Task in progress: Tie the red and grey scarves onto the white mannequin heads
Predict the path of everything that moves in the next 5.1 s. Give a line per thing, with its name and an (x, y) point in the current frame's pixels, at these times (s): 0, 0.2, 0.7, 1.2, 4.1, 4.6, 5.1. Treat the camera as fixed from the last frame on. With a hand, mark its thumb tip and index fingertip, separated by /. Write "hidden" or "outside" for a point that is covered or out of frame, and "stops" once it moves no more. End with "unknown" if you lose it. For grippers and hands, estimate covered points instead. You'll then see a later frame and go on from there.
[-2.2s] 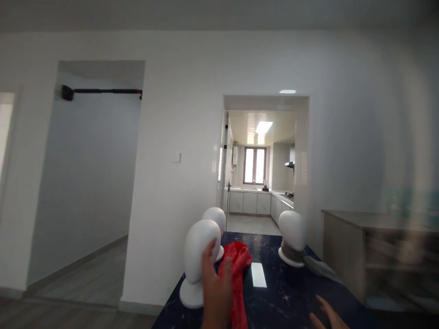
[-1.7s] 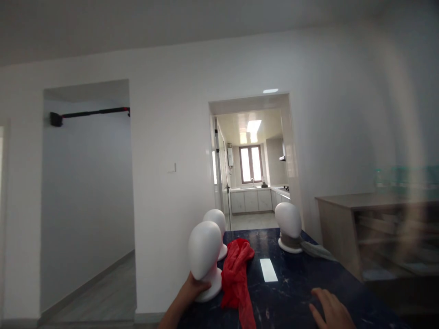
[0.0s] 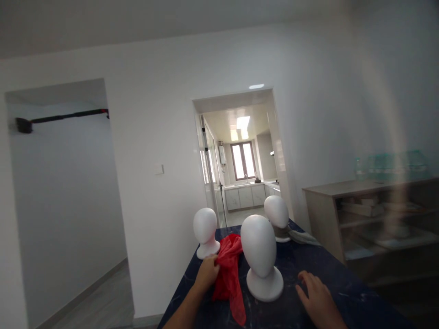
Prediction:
light red sheer scarf: (230, 270) (228, 261) (226, 251) (226, 251) (274, 290) (264, 287) (259, 287)
left hand: (222, 263)/(223, 263) (214, 234)/(217, 234) (227, 225)/(232, 224) (228, 196)/(233, 194) (253, 282)/(255, 276) (261, 281)/(259, 279) (261, 285)/(258, 284)
right hand: (299, 284)/(296, 280) (300, 281)/(298, 279) (245, 246)/(250, 221) (229, 225)/(223, 224) (268, 259)/(271, 265) (263, 276)/(268, 280) (256, 286)/(260, 285)

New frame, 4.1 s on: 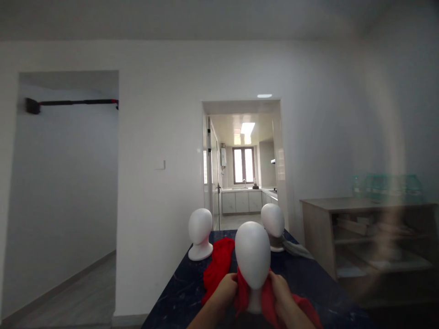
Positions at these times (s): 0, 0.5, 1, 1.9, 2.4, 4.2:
light red sheer scarf: (264, 300) (254, 296) (249, 295) (244, 302) (245, 289) (252, 291)
left hand: (244, 289)/(247, 283) (251, 289)/(250, 287) (251, 293)/(249, 292) (241, 304)/(245, 298) (242, 286)/(243, 282) unknown
right hand: (261, 267)/(263, 273) (255, 284)/(259, 289) (247, 293)/(251, 293) (246, 292)/(246, 285) (256, 303)/(248, 289) (263, 311)/(266, 316)

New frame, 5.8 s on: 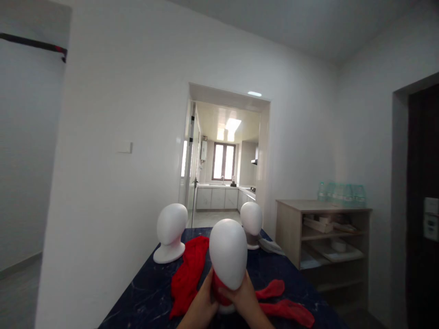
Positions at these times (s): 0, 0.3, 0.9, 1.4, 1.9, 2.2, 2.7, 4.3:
white mannequin head: (228, 262) (248, 252) (260, 246) (268, 242) stops
light red sheer scarf: (264, 296) (241, 279) (254, 268) (262, 261) (263, 262) (280, 272) stops
bright red scarf: (189, 274) (189, 274) (189, 274) (189, 274) (189, 274) (189, 274) (198, 266) (218, 301)
left hand: (220, 297)/(217, 262) (222, 298)/(224, 264) (221, 315)/(234, 290) (218, 318)/(231, 297) (219, 317)/(231, 298) (216, 304)/(224, 291) (181, 302)/(187, 294) (206, 270)/(203, 272)
right hand: (220, 290)/(231, 264) (243, 277)/(250, 260) unknown

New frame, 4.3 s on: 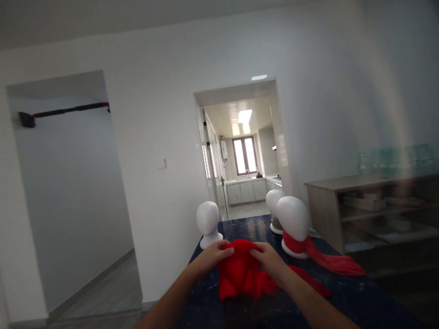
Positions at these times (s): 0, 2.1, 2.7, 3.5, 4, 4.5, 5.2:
bright red scarf: (244, 271) (245, 271) (248, 283) (253, 281) (244, 256) (309, 210) (286, 274)
left hand: (236, 250)/(235, 253) (235, 249)/(235, 245) (241, 273)/(239, 270) (260, 273)/(258, 269) (235, 201)/(242, 206) (217, 198)/(217, 200) (253, 257)/(254, 257)
right hand: (246, 249)/(240, 248) (256, 255)/(253, 247) (254, 268)/(253, 267) (262, 253)/(263, 248) (239, 278)/(238, 274) (334, 222)/(333, 224) unknown

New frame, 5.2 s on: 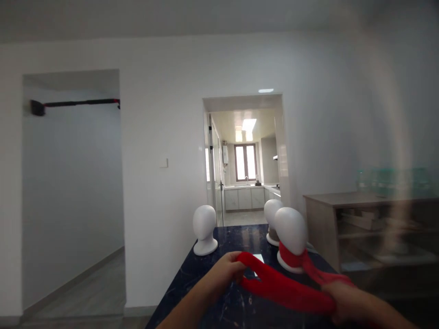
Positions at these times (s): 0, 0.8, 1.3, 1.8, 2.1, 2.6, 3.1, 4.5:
white mannequin head: (204, 229) (204, 229) (211, 232) (218, 234) (244, 261) (254, 271) (249, 271) (249, 271)
bright red scarf: (283, 288) (248, 295) (246, 295) (255, 282) (292, 254) (299, 265) (276, 273) (258, 259)
left hand: (249, 268)/(251, 267) (211, 260)/(207, 260) unknown

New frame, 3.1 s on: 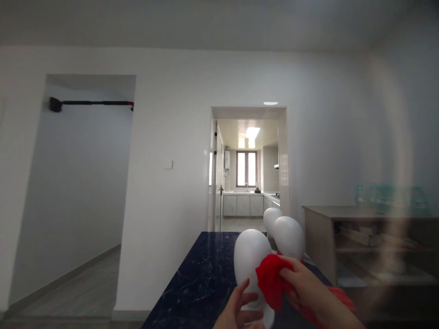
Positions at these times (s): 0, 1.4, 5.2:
bright red scarf: (274, 278) (258, 262) (247, 307)
left hand: (264, 328)/(252, 276) (224, 271)/(232, 254) (243, 315)/(250, 309)
right hand: (272, 265)/(266, 271) (295, 282)/(295, 285) (239, 320)/(240, 318)

